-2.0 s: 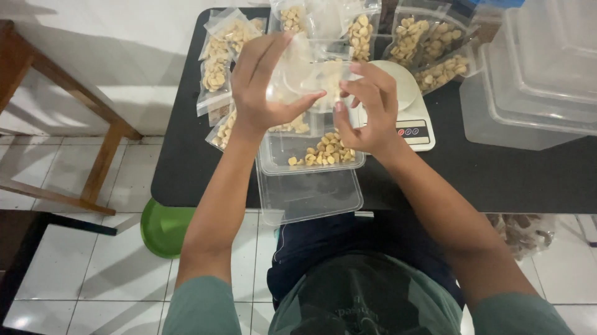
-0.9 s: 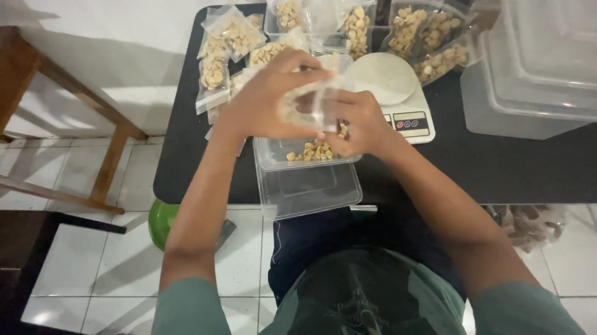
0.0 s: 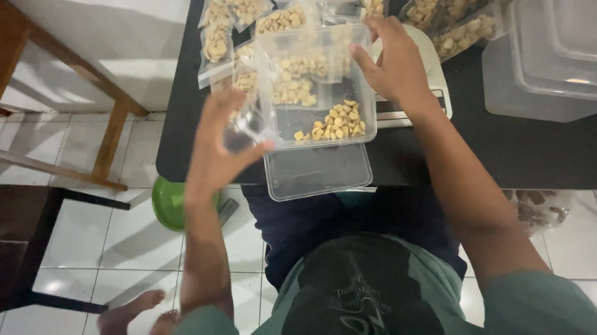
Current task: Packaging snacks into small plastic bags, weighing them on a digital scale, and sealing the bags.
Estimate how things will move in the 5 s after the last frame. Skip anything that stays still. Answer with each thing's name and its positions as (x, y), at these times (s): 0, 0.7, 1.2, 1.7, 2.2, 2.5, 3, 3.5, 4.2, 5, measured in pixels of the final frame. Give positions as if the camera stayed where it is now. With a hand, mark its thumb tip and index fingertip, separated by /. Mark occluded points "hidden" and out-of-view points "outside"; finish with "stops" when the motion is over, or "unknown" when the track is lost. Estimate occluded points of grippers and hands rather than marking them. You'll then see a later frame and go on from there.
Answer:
small clear zip bag: (246, 121) (243, 110) (302, 75) (309, 74) (308, 75) (314, 70) (323, 67) (330, 67) (343, 63) (345, 65)
clear square plastic container: (315, 86) (314, 60) outside outside (371, 1) outside outside outside outside outside
left hand: (272, 144)/(248, 96) (263, 111)/(237, 57) (326, 84)/(278, 48) (341, 82)/(299, 48) (340, 80)/(294, 46) (343, 73)/(299, 40) (348, 63)/(306, 30) (358, 63)/(324, 28) (371, 58)/(343, 28) (367, 64)/(342, 29)
right hand: (353, 47)/(363, 27) (362, 64)/(346, 32) (400, 17)/outside (406, 17)/outside (395, 23)/outside (394, 22)/outside (387, 20)/outside (365, 37)/outside (372, 30)/outside (372, 35)/outside

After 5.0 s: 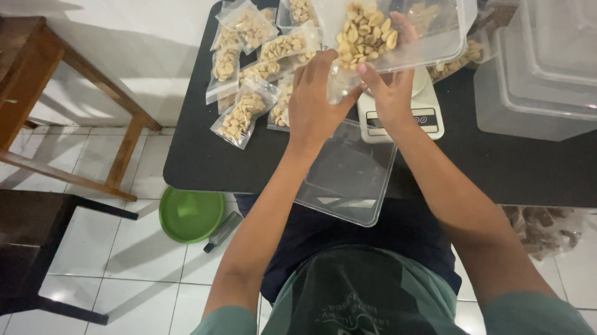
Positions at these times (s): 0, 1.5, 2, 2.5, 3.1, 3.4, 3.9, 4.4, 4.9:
clear square plastic container: (390, 22) (389, 22) (389, 23) (388, 21) (379, 10) (382, 16) (374, 23) stops
left hand: (360, 88)/(337, 57) (356, 90)/(343, 61) (359, 88)/(344, 69) (359, 88)/(346, 63) (360, 88)/(350, 53) (357, 87)/(346, 68) (357, 90)/(348, 60) stops
right hand: (361, 63)/(394, 17) (358, 67)/(381, 26) (357, 69)/(381, 27) (356, 67)/(380, 28) (348, 73)/(371, 30) (350, 72)/(375, 29) stops

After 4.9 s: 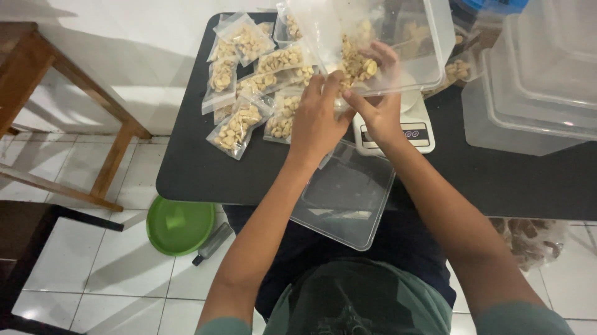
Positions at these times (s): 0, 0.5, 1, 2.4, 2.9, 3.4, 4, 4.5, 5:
small clear zip bag: (338, 110) (337, 111) (336, 113) (335, 117) stops
left hand: (352, 104)/(344, 77) (352, 105)/(350, 73) (354, 104)/(352, 65) (357, 107)/(354, 70) (354, 107)/(349, 79) (354, 110)/(355, 69) (352, 111)/(349, 78) (353, 110)/(345, 86) (354, 108)/(346, 70)

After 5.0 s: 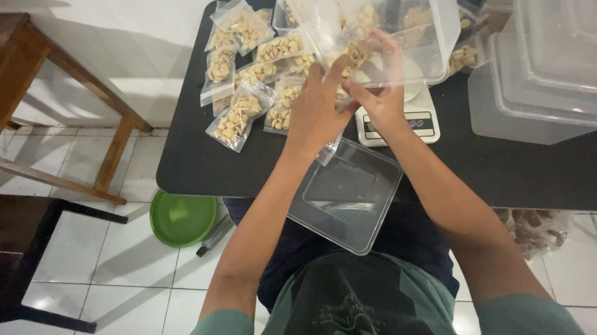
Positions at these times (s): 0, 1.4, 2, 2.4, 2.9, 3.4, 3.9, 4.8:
small clear zip bag: (336, 112) (336, 111) (336, 107) (334, 99) (332, 102) (330, 102) (304, 108) (275, 143)
clear square plastic container: (373, 32) (375, 33) (380, 31) (392, 31) (387, 31) (401, 22) (344, 29) (301, 71)
left hand: (357, 98)/(348, 57) (355, 98)/(352, 59) (359, 97)/(346, 67) (361, 92)/(338, 51) (355, 95)/(341, 77) (354, 97)/(338, 61) (318, 91)/(298, 60) (257, 115)/(250, 77)
right hand: (346, 78)/(371, 33) (345, 78)/(370, 34) (348, 77)/(371, 34) (352, 73)/(377, 31) (348, 73)/(374, 30) (360, 59)/(362, 46) (375, 52)/(370, 50) (337, 75)/(363, 48)

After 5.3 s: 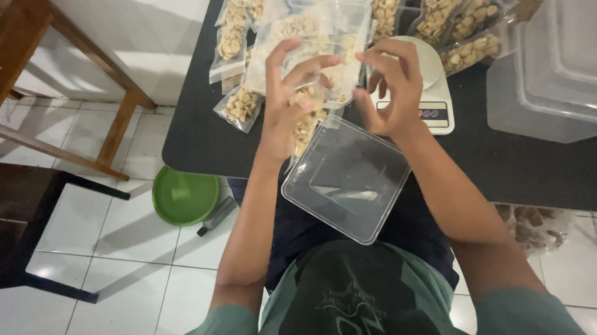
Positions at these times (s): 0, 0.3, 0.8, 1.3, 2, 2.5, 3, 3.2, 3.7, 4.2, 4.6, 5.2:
small clear zip bag: (304, 119) (330, 108) (339, 117) (358, 93) (397, 104) (386, 114) (376, 115) (373, 109) (341, 101) (220, 122) (228, 136) (246, 143)
left hand: (314, 99)/(301, 48) (347, 108)/(336, 47) (354, 115)/(351, 50) (356, 95)/(355, 32) (337, 84)/(355, 78) (345, 93)/(352, 97) (338, 93)/(338, 106) (340, 98)/(352, 106) (316, 135)/(308, 116) (235, 147)/(215, 142) (241, 146)/(207, 142) (305, 195)/(310, 191)
right hand: (358, 91)/(356, 58) (341, 126)/(332, 103) (339, 140)/(340, 135) (346, 121)/(357, 126) (360, 89)/(360, 58) (367, 90)/(370, 88) (370, 92)/(372, 92) (376, 86)/(372, 85) (353, 73)/(362, 76) (290, 146)/(273, 117) (304, 197)/(294, 174) (343, 164)/(323, 153)

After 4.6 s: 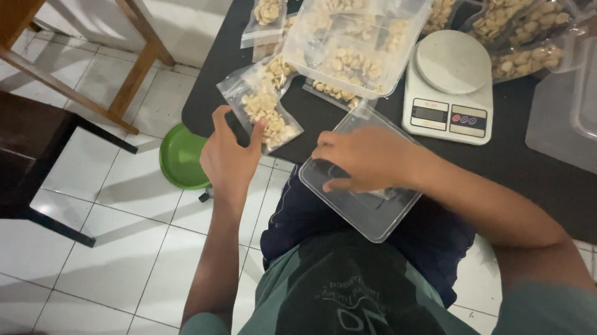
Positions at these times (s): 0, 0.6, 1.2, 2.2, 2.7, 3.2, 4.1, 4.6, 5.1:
small clear zip bag: (261, 110) (290, 121) stops
clear square plastic container: (356, 39) (356, 39) (356, 39) (352, 55) (351, 54) (351, 53) (344, 58) (343, 57) (374, 26)
clear square plastic lid: (368, 173) (372, 174) (280, 33) (349, 47) (349, 49) (349, 48) (342, 53) (342, 52) (372, 18)
left hand: (265, 122)/(230, 111) (322, 183)/(328, 180) (265, 108)/(260, 105) (284, 58)/(287, 39) (293, 60)/(285, 43) (297, 56)/(291, 35) (280, 68)/(284, 38) (278, 77)/(284, 42) (309, 60)/(298, 22)
right hand: (323, 186)/(315, 160) (373, 160)/(353, 145) (445, 52)/(427, 60) (387, 85)/(407, 44) (375, 88)/(414, 35) (380, 87)/(427, 38) (380, 91)/(415, 39) (380, 89)/(415, 39) (418, 69)/(444, 20)

